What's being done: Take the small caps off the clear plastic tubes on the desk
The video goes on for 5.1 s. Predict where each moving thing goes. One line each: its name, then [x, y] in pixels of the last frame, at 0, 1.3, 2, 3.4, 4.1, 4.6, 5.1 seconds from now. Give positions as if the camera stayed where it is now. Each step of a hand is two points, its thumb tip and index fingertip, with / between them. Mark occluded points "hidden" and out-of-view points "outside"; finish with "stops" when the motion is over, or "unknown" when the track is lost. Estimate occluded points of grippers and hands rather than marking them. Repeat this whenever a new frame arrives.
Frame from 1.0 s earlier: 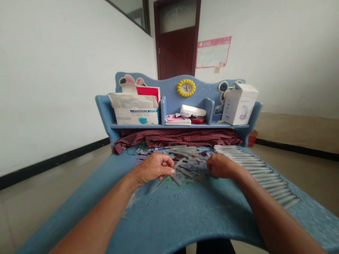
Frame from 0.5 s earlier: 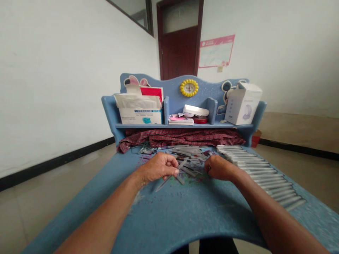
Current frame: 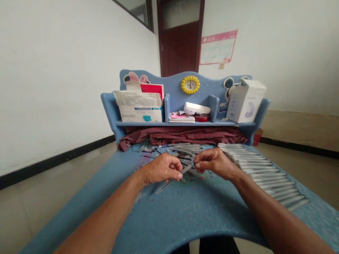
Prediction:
clear plastic pen tube: [173, 180] [170, 182] [170, 181] [170, 182] [175, 170] [176, 179] [178, 174]
small black end cap: [194, 164] [191, 168] [191, 170] [190, 172] hidden hidden hidden
left hand: [183, 178]/[182, 176] [181, 180]/[181, 179] [181, 182]/[180, 181] [180, 183]/[180, 179] [182, 172]/[181, 172] [182, 171]/[181, 170] [143, 172]/[146, 172]
right hand: [197, 167]/[195, 166] [191, 170]/[193, 172] [190, 169]/[193, 173] [190, 171]/[198, 177] [191, 160]/[193, 170] [190, 166]/[192, 170] [190, 166]/[192, 171]

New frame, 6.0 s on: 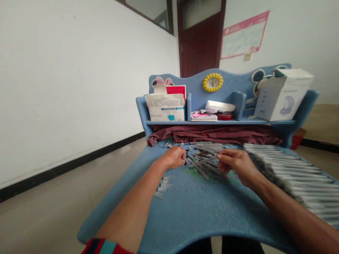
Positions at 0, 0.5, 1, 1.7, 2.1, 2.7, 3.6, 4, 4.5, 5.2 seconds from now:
clear plastic pen tube: [203, 162] [205, 154] [204, 149] [200, 154] [200, 155] [199, 156] [200, 155] [200, 148] [241, 141] [259, 142]
small clear pen cap: [184, 157] [187, 149] [188, 147] [188, 146] [188, 146] [190, 147] [191, 147] [192, 142] hidden hidden
left hand: [182, 162]/[186, 162] [189, 151]/[187, 150] [188, 146]/[184, 146] [187, 144]/[185, 144] [189, 145]/[186, 145] [191, 144]/[187, 145] [191, 143]/[188, 144] [193, 140]/[190, 141] [200, 145]/[199, 146] [192, 149]/[190, 152]
right hand: [217, 156]/[218, 160] [222, 152]/[220, 153] [221, 152]/[219, 150] [214, 163]/[217, 167] [213, 164]/[215, 169] [216, 167]/[215, 170] [212, 165]/[213, 169] [213, 158]/[213, 159] [241, 147]/[239, 148] [270, 139]/[266, 142]

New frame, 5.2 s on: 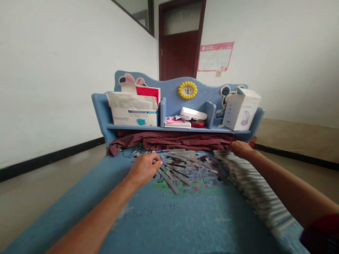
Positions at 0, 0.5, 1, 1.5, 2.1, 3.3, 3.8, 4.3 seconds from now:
left hand: [163, 163]/[161, 165] [160, 165]/[158, 167] [159, 166]/[158, 169] [159, 168]/[157, 171] [161, 167]/[159, 171] [168, 175]/[171, 174] unknown
right hand: [235, 149]/[232, 151] [212, 159]/[211, 159] [194, 164]/[192, 164] [195, 164]/[193, 163] [202, 173]/[201, 173] [212, 181]/[205, 182] [214, 188]/[205, 182] [212, 185]/[209, 187]

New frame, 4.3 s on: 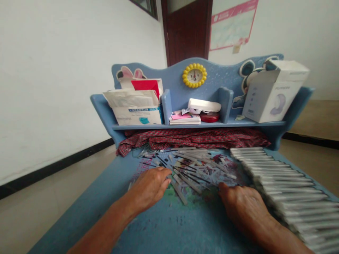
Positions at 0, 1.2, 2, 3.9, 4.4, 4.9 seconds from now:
right hand: [228, 194]/[225, 195] [230, 191]/[223, 192] [229, 198]/[224, 198] [223, 203]/[221, 211] [222, 203]/[220, 210] [213, 198]/[215, 198]

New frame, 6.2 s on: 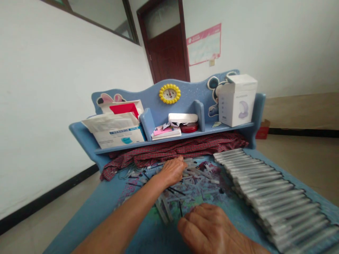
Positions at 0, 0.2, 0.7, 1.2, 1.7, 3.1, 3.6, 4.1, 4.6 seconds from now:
clear plastic pen tube: hidden hidden [183, 166] [160, 173] [142, 218] [151, 250] [152, 251] [153, 253] [152, 248]
thin black ink refill: [181, 210] [181, 211] [182, 212] [178, 197] [180, 193] [184, 205] [184, 205] [178, 216] hidden
left hand: [181, 170]/[186, 171] [178, 173]/[184, 173] [182, 167]/[184, 169] [170, 168]/[172, 166] [157, 206]/[164, 202] [169, 236]/[171, 236] [169, 237]/[172, 237] [170, 240]/[172, 238] [167, 229]/[167, 226]
right hand: [187, 232]/[185, 239] [188, 232]/[187, 242] [189, 232]/[187, 242] [200, 212]/[193, 214] [207, 185]/[205, 185] [195, 184]/[195, 196] [195, 183]/[193, 195] [190, 191]/[186, 203] [188, 197]/[192, 209]

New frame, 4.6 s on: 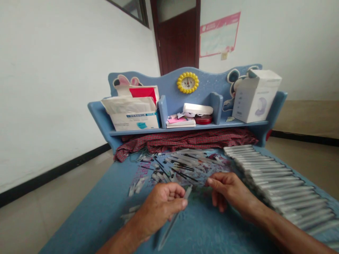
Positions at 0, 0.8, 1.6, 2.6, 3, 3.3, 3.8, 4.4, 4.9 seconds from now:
clear plastic pen tube: [175, 218] [160, 192] [143, 188] [151, 215] [152, 216] [153, 217] [152, 220] [151, 225] [151, 224]
small black end cap: hidden hidden hidden [180, 185] [180, 188] [180, 189] [179, 193] [178, 200] [178, 199]
left hand: [189, 204]/[187, 202] [166, 176]/[165, 178] [149, 168]/[150, 171] [169, 199]/[172, 198] [170, 203]/[173, 203] [171, 205]/[174, 205] [171, 206]/[174, 207] [171, 212]/[173, 212] [171, 216]/[171, 212]

